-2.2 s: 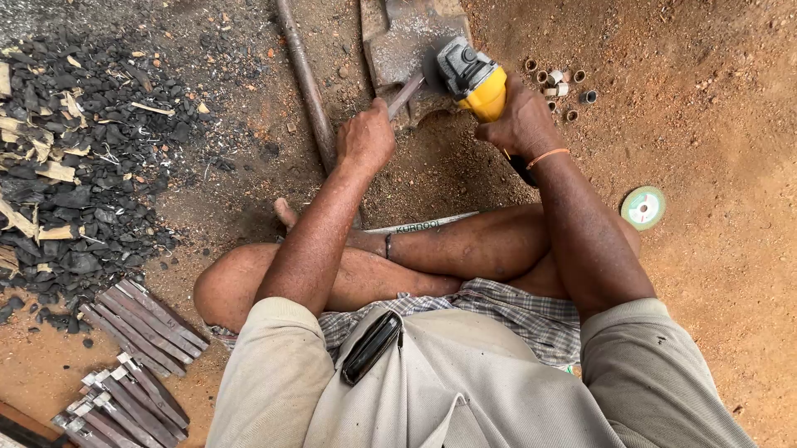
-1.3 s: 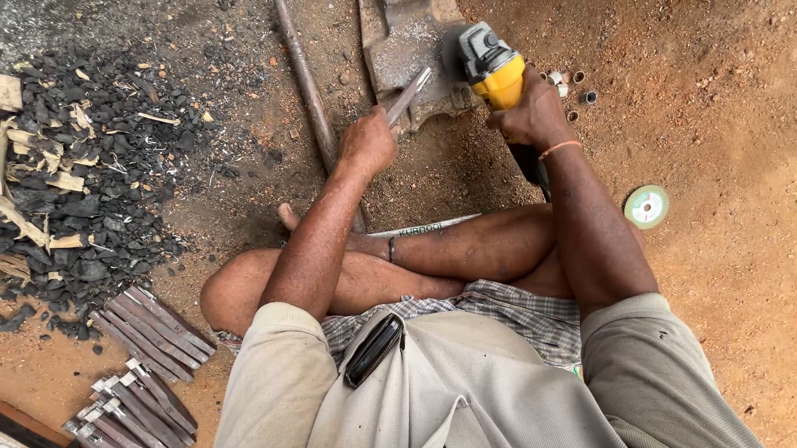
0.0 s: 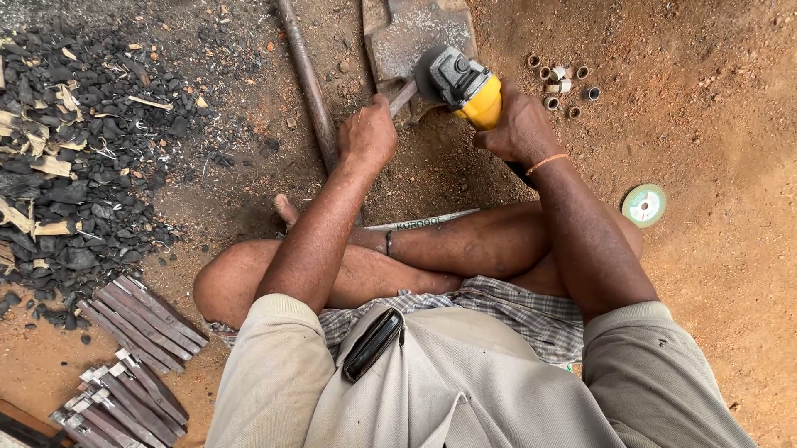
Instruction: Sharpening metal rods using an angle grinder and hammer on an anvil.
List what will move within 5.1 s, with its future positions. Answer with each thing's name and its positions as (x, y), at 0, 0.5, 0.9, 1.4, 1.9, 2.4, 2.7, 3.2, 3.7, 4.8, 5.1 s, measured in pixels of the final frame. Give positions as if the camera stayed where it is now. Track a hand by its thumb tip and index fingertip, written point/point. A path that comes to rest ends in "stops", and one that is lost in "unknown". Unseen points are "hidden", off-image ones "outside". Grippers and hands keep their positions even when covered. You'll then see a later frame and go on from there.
yellow and grey angle grinder: (479, 98) (488, 89) (489, 87) (484, 93) (493, 84) (485, 93) stops
right hand: (482, 142)/(499, 90) (487, 133)/(510, 84) (486, 133)/(510, 82) (487, 137)/(507, 83) (490, 128)/(519, 77) (487, 136)/(509, 79) (485, 137)/(508, 81) (484, 136)/(506, 81) (486, 131)/(509, 83) (485, 133)/(507, 80) (486, 129)/(502, 76)

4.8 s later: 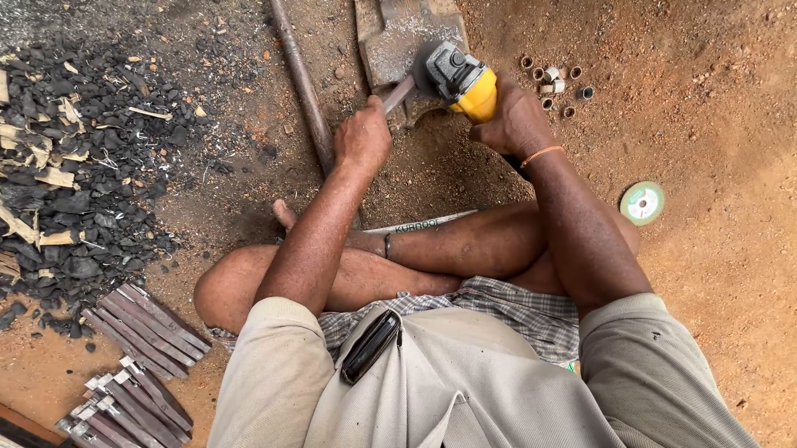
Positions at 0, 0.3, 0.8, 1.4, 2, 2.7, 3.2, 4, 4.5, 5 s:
yellow and grey angle grinder: (476, 93) (476, 91) (483, 83) (472, 89) (470, 93) (472, 87) (498, 68) (481, 86) (480, 89) (497, 78)
left hand: (375, 120)/(371, 112) (375, 120)/(371, 110) (376, 126)/(370, 109) (380, 137)/(373, 115) (390, 138)/(379, 124) (390, 139)/(376, 118) (387, 134)/(375, 117) (376, 119)/(372, 115) stops
right hand: (479, 135)/(499, 82) (480, 131)/(495, 78) (482, 126)/(507, 72) (481, 129)/(497, 78) (477, 133)/(492, 85) (480, 128)/(492, 81) (492, 113)/(518, 71) (482, 132)/(502, 77) (482, 130)/(502, 79) (490, 124)/(518, 76)

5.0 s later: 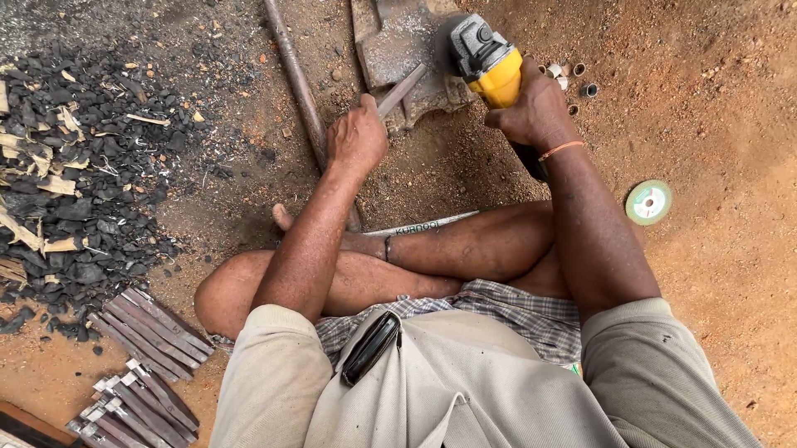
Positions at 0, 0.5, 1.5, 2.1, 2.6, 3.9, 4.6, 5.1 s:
yellow and grey angle grinder: (498, 75) (471, 92) (469, 91) (506, 69) (474, 81) (520, 42) (477, 80) (472, 78)
right hand: (491, 122)/(520, 72) (481, 132)/(494, 78) (482, 127)/(492, 83) (489, 110)/(514, 66) (477, 127)/(493, 73) (504, 78)/(543, 26) (479, 121)/(500, 67) (476, 123)/(495, 72)

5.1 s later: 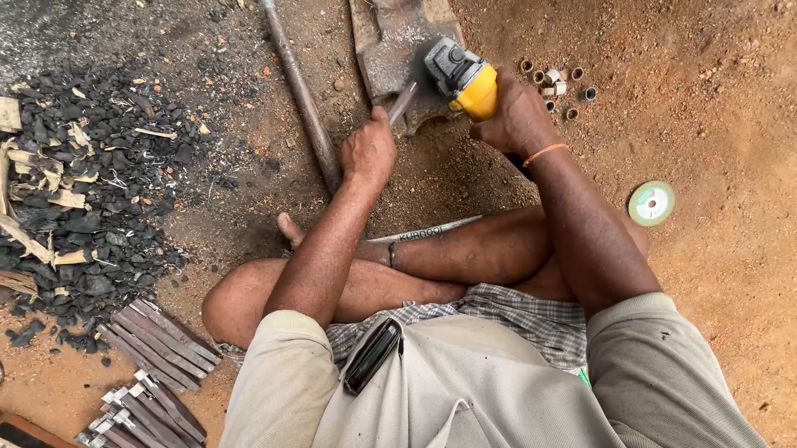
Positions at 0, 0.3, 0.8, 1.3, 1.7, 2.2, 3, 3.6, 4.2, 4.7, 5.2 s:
yellow and grey angle grinder: (476, 90) (475, 91) (471, 100) (471, 99) (450, 127) (451, 121) (446, 121) (447, 117) (445, 117) (448, 113) (454, 109)
short flat metal rod: (400, 106) (399, 105) (396, 110) (394, 112) (377, 115) stops
left hand: (377, 128)/(373, 125) (378, 127)/(373, 123) (376, 126)/(373, 126) (380, 130)/(375, 126) (365, 135)/(361, 121) (360, 132)/(361, 125) (362, 129)/(362, 125) (364, 127)/(362, 123) (362, 128)/(362, 120) (369, 133)/(363, 119) (374, 138)/(364, 120)
right hand: (481, 133)/(498, 83) (482, 132)/(496, 83) (481, 138)/(494, 90) (475, 148)/(482, 104) (462, 161)/(467, 117) (467, 155)/(471, 114) (462, 155)/(466, 118) (466, 151)/(467, 115) (467, 153)/(467, 115) (465, 141)/(472, 107) (466, 148)/(469, 109)

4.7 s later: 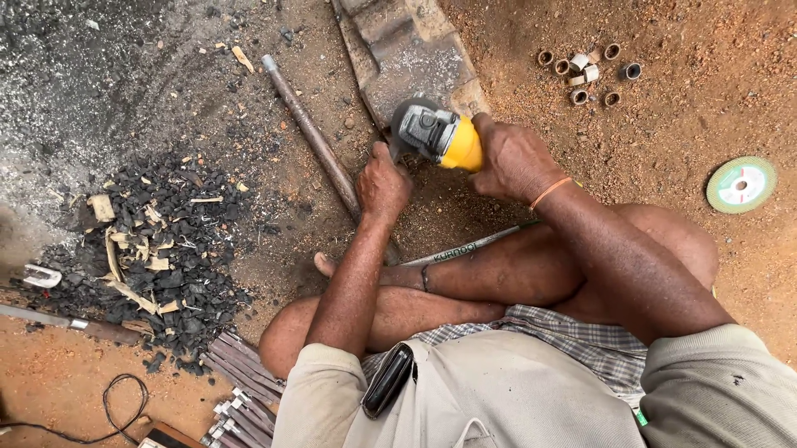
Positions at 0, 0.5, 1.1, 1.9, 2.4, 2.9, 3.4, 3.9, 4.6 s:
yellow and grey angle grinder: (460, 142) (466, 136) (484, 121) (459, 145) (462, 139) (481, 125) (456, 146) (465, 129) (456, 146)
right hand: (482, 169)/(485, 131) (486, 174)/(484, 132) (495, 164)/(513, 90) (476, 180)/(475, 139) (482, 170)/(486, 128) (492, 169)/(508, 111) (471, 180)/(477, 137) (479, 167)/(485, 122) (476, 180)/(475, 142)

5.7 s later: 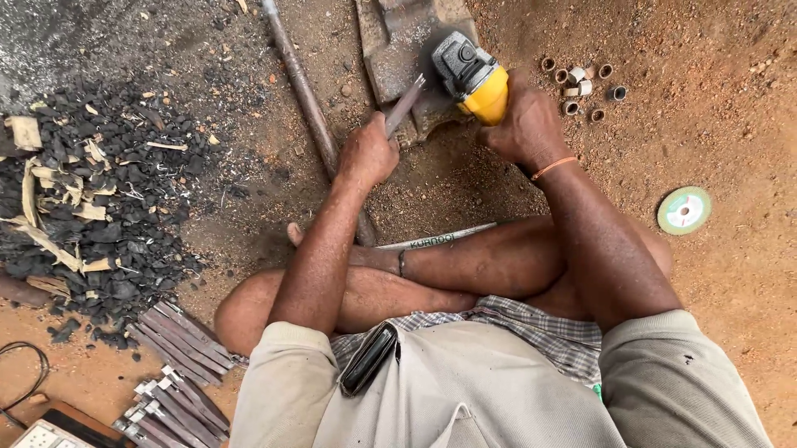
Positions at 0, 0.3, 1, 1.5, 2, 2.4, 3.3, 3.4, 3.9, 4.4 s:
left hand: (393, 146)/(382, 132) (387, 143)/(380, 129) (380, 133)/(374, 130) (380, 131)/(376, 129) (381, 136)/(375, 126) (380, 133)/(376, 127) (384, 146)/(377, 124) (385, 148)/(378, 123) stops

